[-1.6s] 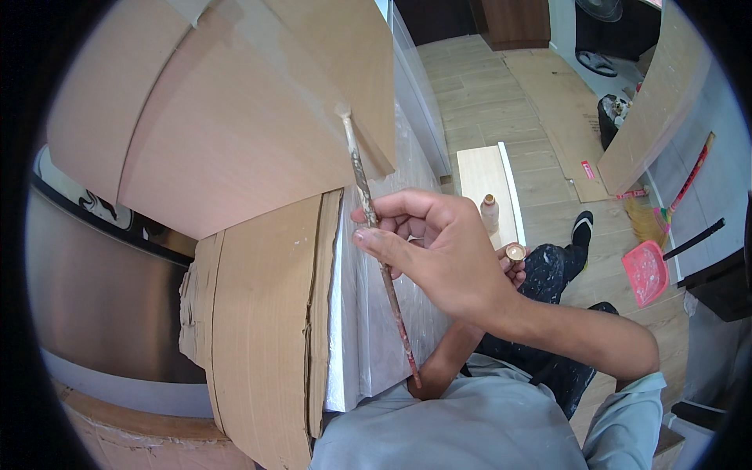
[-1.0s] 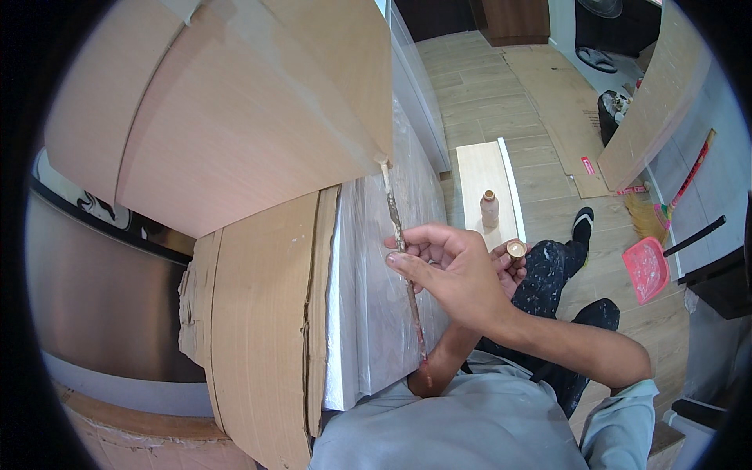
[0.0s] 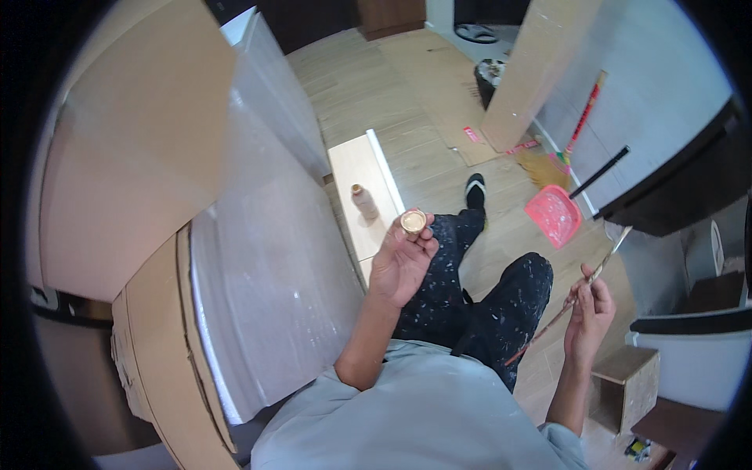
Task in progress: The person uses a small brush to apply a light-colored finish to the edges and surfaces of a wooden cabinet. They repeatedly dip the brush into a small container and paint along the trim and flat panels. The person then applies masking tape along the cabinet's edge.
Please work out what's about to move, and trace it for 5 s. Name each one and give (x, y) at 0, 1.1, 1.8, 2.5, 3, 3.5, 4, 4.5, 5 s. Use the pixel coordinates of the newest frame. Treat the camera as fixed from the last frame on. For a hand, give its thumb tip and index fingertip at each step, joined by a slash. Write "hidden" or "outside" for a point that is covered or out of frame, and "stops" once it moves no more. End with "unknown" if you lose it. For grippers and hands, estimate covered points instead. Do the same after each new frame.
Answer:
long thin paintbrush: (575, 298) (559, 290) (694, 116) hidden hidden hidden hidden hidden (357, 260)
small red cap of beige paint: (412, 222) (620, 129) hidden hidden hidden hidden hidden hidden hidden
left hand: (395, 230)/(412, 210) (608, 119)/(616, 124) unknown
right hand: (578, 286)/(581, 266) (560, 255)/(559, 253) (672, 97)/(655, 88) unknown

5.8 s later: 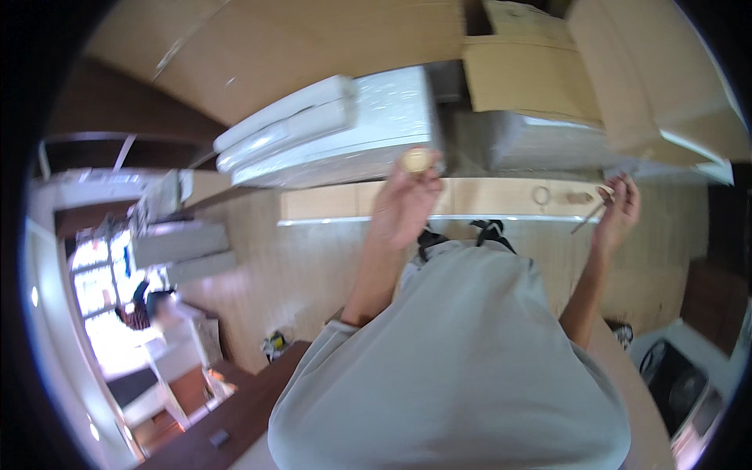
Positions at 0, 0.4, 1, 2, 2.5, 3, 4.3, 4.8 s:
long thin paintbrush: (606, 200) (614, 203) (579, 169) (595, 142) (589, 141) stops
small red cap of beige paint: (416, 161) (464, 164) (415, 160) (432, 170) (431, 164) hidden (430, 163) (431, 163)
left hand: (398, 174)/(415, 147) (441, 173)/(461, 152) (402, 173)/(418, 145) (416, 184)/(437, 151) (415, 179)/(436, 147) unknown
right hand: (623, 184)/(621, 173) (626, 187)/(626, 173) (595, 160)/(597, 152) (618, 136)/(620, 133) (614, 137)/(614, 132) (612, 135)/(612, 126) (616, 135)/(618, 128) (617, 133)/(619, 126)

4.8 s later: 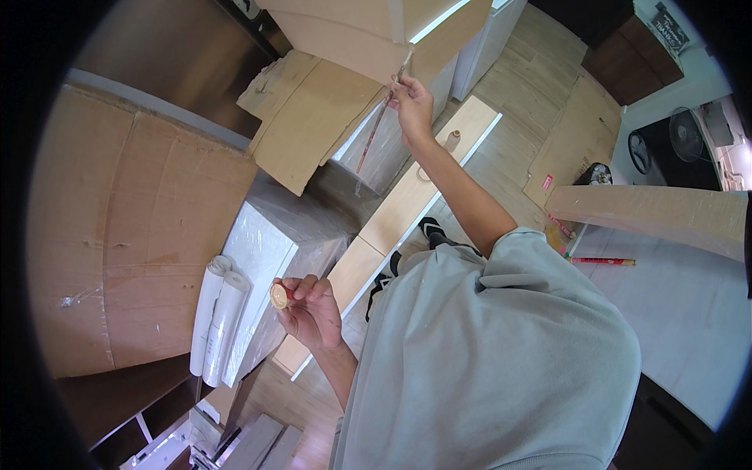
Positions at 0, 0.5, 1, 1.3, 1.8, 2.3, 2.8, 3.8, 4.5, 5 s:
long thin paintbrush: (382, 114) (384, 123) (382, 118) (386, 125) (385, 121) (389, 134) (432, 174) (343, 213) (304, 236) (354, 179)
small red cap of beige paint: (280, 295) (279, 297) (280, 296) (278, 299) (279, 297) (279, 300) (300, 285) (306, 291) (313, 293) (313, 294)
left hand: (279, 315)/(272, 281) (280, 317)/(271, 283) (281, 315)/(272, 281) (279, 318)/(270, 285) (280, 316)/(271, 283) (281, 320)/(273, 286) (298, 303)/(294, 272) (302, 310)/(296, 281) (314, 309)/(299, 286) (308, 309)/(296, 284)
right hand: (394, 84)/(392, 77) (395, 94)/(393, 88) (394, 87)/(392, 79) (397, 98)/(395, 91) (397, 93)/(395, 87) (398, 109)/(396, 105) (433, 153)/(432, 149) (356, 212)/(303, 206) (326, 273)/(297, 286) (339, 266)/(335, 260)

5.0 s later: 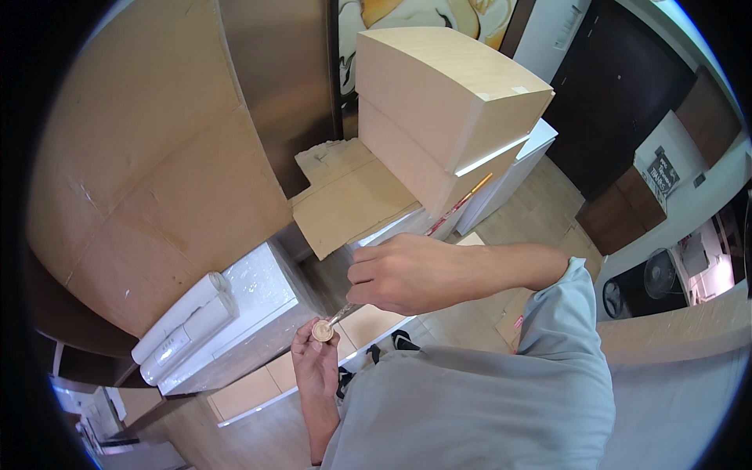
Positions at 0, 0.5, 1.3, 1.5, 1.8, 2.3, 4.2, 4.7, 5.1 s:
long thin paintbrush: (411, 247) (423, 252) (431, 211) (425, 205) (421, 202) (415, 199) (403, 221) (414, 207) (413, 203)
small red cap of beige paint: (322, 331) (306, 319) (283, 319) (283, 321) (281, 323) (278, 324) (276, 334) (281, 326) (278, 327)
left hand: (314, 342)/(309, 318) (301, 331)/(300, 306) (279, 330)/(281, 309) (278, 332)/(282, 312) (275, 334)/(279, 315) (272, 335)/(277, 313) (273, 346)/(272, 321) (276, 337)/(280, 315) (275, 339)/(275, 314)
right hand: (376, 302)/(375, 297) (390, 286)/(380, 278) (440, 191)/(435, 184) (436, 183)/(432, 177) (429, 181)/(429, 178) (428, 176)/(429, 175) (423, 196)/(424, 196) (428, 189)/(423, 181) (431, 181)/(426, 174)

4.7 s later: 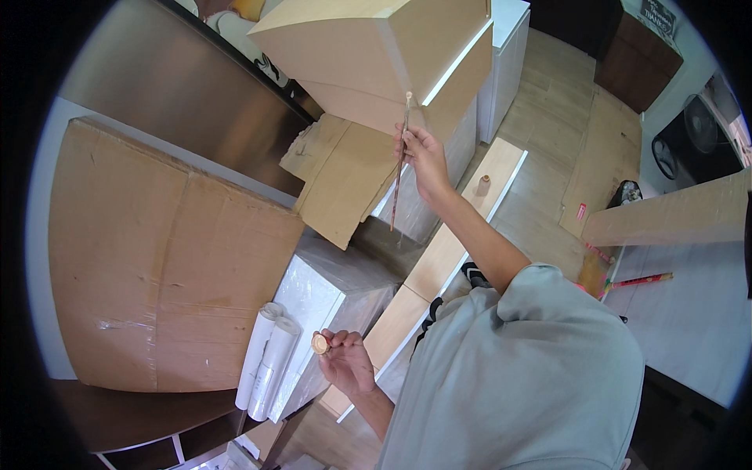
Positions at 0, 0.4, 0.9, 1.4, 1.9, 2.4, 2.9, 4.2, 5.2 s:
long thin paintbrush: (401, 160) (398, 155) (397, 152) (398, 160) (401, 168) (405, 167) (406, 172) (374, 119) (368, 109)
right hand: (405, 134)/(397, 127) (404, 123)/(396, 118) (402, 123)/(396, 117) (406, 131)/(399, 124) (409, 136)/(402, 130) (409, 137)/(403, 132) (411, 142)/(404, 137) (382, 75)/(373, 69) (378, 68)/(370, 61)

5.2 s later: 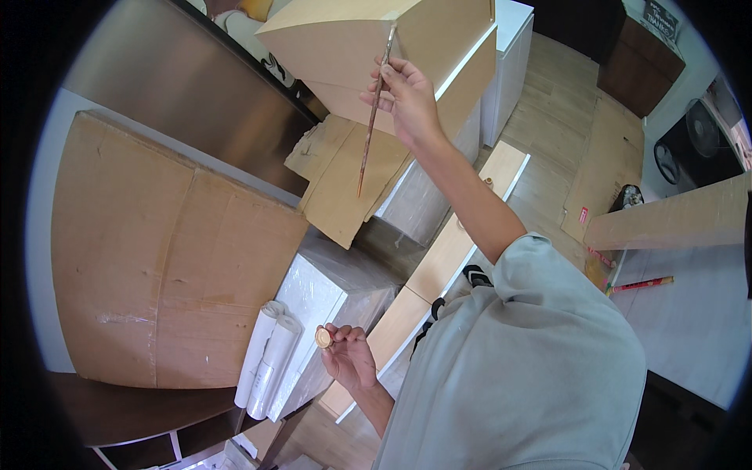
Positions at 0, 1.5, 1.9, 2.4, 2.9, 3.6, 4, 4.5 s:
long thin paintbrush: (374, 109) (297, 290) (270, 323) (266, 322) (269, 321) (305, 278) (397, 161) (390, 111)
small red cap of beige paint: (323, 337) (336, 344) (327, 358) (328, 354) (330, 354) (320, 366) (311, 347) (313, 340)
left hand: (322, 350)/(318, 328) (334, 359)/(325, 335) (331, 372)/(317, 353) (335, 366)/(317, 350) (335, 367)/(319, 350) (322, 379)/(309, 358) (313, 359)/(303, 339) (315, 351)/(306, 331)
right hand: (384, 69)/(376, 62) (329, 321)/(302, 330) (315, 351)/(291, 364) (312, 351)/(292, 360) (310, 344)/(289, 353) (323, 311)/(302, 318) (383, 150)/(374, 141) (392, 75)/(389, 71)

